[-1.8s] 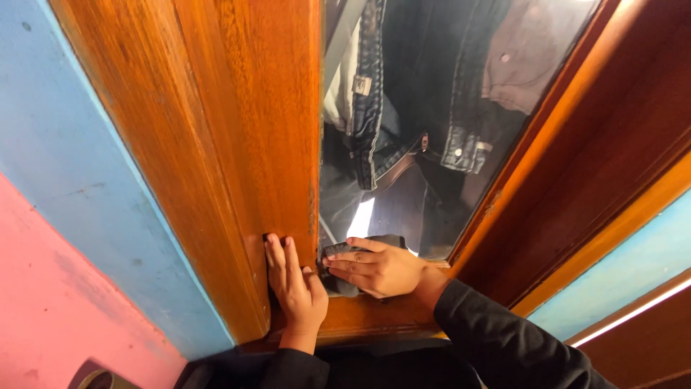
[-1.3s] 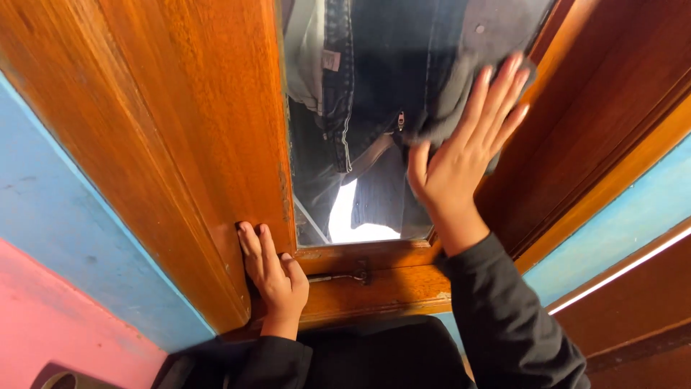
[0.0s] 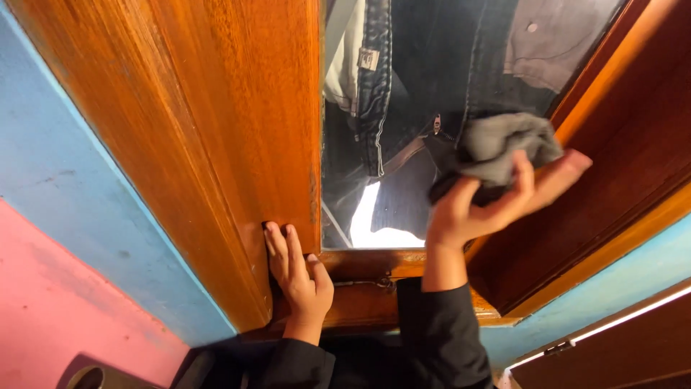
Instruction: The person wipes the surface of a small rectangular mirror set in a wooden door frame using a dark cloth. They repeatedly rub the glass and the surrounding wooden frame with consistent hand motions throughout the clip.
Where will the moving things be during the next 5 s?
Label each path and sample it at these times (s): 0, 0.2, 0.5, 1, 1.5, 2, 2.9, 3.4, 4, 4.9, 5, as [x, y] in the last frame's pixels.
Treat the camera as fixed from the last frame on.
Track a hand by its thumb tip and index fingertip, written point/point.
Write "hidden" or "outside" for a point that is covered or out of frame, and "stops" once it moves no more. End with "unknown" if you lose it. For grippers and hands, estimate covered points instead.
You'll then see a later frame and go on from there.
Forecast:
dark gray cloth: [499, 155] [470, 150] [340, 169] [402, 159] [499, 159] [417, 158] [527, 77] [499, 157] [366, 253] [396, 250] [400, 217]
right hand: [494, 161]/[508, 154] [455, 170]/[491, 146] [352, 192]/[343, 158] [360, 170]/[377, 155] [480, 175]/[498, 140] [394, 180]/[380, 159] [496, 113]/[519, 46] [468, 176]/[477, 128] [358, 277]/[334, 272] [399, 272]/[367, 267] [409, 242]/[377, 226]

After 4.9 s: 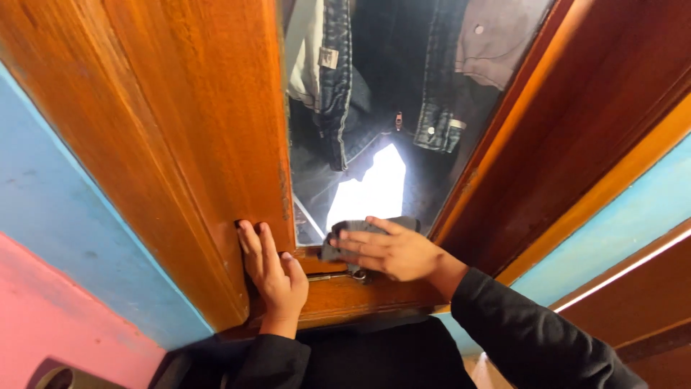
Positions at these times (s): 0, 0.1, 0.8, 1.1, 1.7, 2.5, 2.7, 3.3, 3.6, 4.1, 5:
dark gray cloth: [367, 238] [369, 205] [418, 229] [449, 116] [366, 227] [386, 209] [441, 159] [313, 191] [383, 200] [319, 230] [341, 229]
right hand: [370, 259]/[341, 255] [378, 228]/[348, 215] [397, 249]/[398, 222] [405, 135]/[426, 84] [368, 247]/[346, 234] [372, 227]/[358, 212] [422, 176]/[421, 141] [306, 221]/[290, 192] [371, 219]/[369, 186] [308, 244]/[296, 217] [344, 243]/[320, 223]

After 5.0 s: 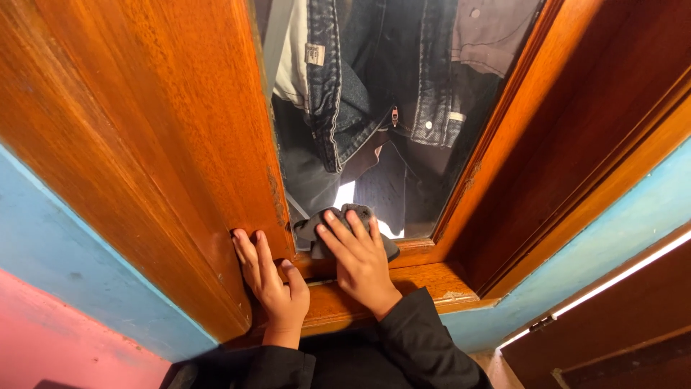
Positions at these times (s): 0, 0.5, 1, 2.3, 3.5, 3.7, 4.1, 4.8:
dark gray cloth: [343, 232] [426, 201] [477, 64] [335, 249] [436, 157] [414, 80] [296, 188] [334, 204]
right hand: [347, 247]/[321, 227] [411, 228]/[436, 184] [442, 109]/[489, 26] [325, 271]/[301, 264] [420, 180]/[417, 136] [388, 127]/[401, 62] [282, 215]/[263, 184] [319, 227]/[314, 192]

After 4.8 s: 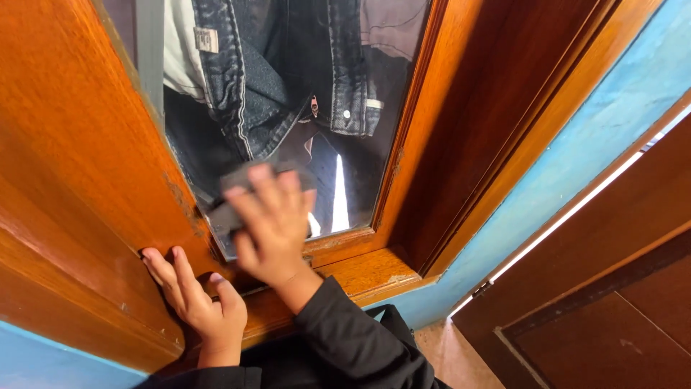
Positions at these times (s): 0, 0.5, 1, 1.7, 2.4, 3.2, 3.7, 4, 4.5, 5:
dark gray cloth: [259, 200] [361, 172] [249, 217] [239, 222] [230, 237] [248, 235] [294, 212] [269, 227] [273, 206] [353, 152]
right hand: [246, 226]/[233, 189] [348, 189]/[365, 147] [242, 232]/[220, 207] [229, 241]/[201, 221] [214, 257]/[192, 235] [239, 246]/[209, 231] [287, 217]/[274, 202] [263, 231]/[233, 218] [267, 226]/[236, 193] [351, 167]/[358, 123]

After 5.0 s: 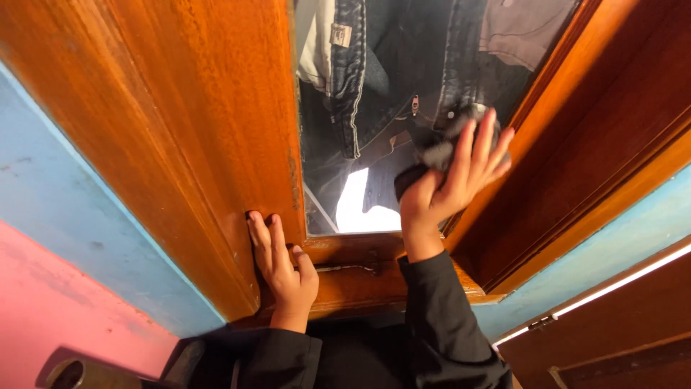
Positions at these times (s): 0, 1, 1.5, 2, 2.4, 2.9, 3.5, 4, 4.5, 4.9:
dark gray cloth: [453, 149] [369, 104] [405, 156] [420, 221] [388, 86] [432, 160] [346, 187] [359, 188] [457, 179] [317, 213]
right hand: [446, 164]/[466, 121] [363, 141]/[327, 96] [393, 206]/[370, 162] [401, 236]/[401, 208] [360, 128]/[400, 58] [421, 167]/[439, 129] [340, 205]/[331, 170] [348, 203]/[357, 167] [455, 180]/[483, 151] [300, 233]/[296, 201]

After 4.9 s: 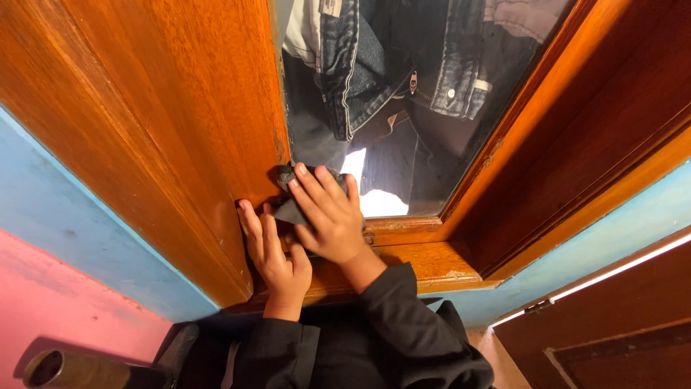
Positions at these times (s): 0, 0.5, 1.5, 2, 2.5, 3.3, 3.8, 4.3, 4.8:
dark gray cloth: [311, 194] [433, 164] [319, 205] [298, 58] [346, 165] [402, 125] [398, 209] [408, 33] [327, 205]
right hand: [294, 215]/[288, 183] [432, 164]/[465, 127] [306, 217]/[295, 189] [270, 112]/[290, 9] [348, 194]/[317, 151] [382, 157]/[360, 135] [392, 218]/[363, 213] [393, 78]/outside [321, 219]/[300, 208]

